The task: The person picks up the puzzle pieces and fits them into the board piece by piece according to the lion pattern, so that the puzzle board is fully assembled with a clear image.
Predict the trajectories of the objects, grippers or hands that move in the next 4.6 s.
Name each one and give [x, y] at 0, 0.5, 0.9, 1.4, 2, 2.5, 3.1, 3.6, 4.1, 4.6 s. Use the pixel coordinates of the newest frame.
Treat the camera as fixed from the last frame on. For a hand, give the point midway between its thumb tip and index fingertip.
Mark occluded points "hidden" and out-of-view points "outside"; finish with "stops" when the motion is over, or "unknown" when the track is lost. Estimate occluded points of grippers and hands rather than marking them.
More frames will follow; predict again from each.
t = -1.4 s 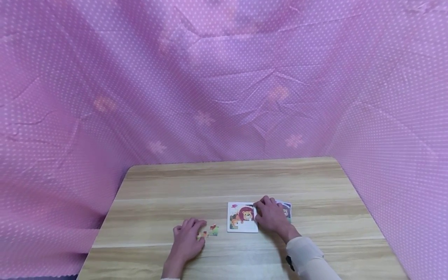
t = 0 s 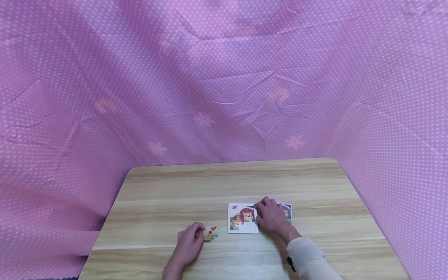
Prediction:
yellow and green puzzle piece: [208, 236] [219, 231] [225, 230] [238, 228] [242, 227] stops
left hand: [202, 231] [213, 228] [221, 226] [232, 224] [236, 223] [237, 226] [237, 223] [231, 223] [222, 227] [214, 228]

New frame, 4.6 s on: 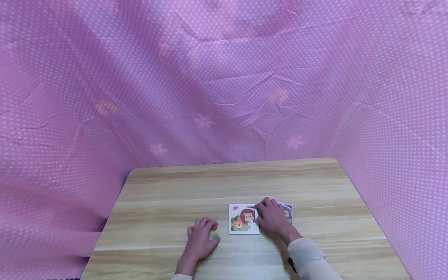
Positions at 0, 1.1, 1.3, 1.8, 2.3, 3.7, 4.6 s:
green and red corner puzzle piece: [214, 233] [218, 229] [220, 230] [230, 229] [240, 227] [255, 227] [255, 228]
left hand: [216, 230] [216, 226] [217, 224] [227, 222] [237, 221] [253, 219] [252, 224]

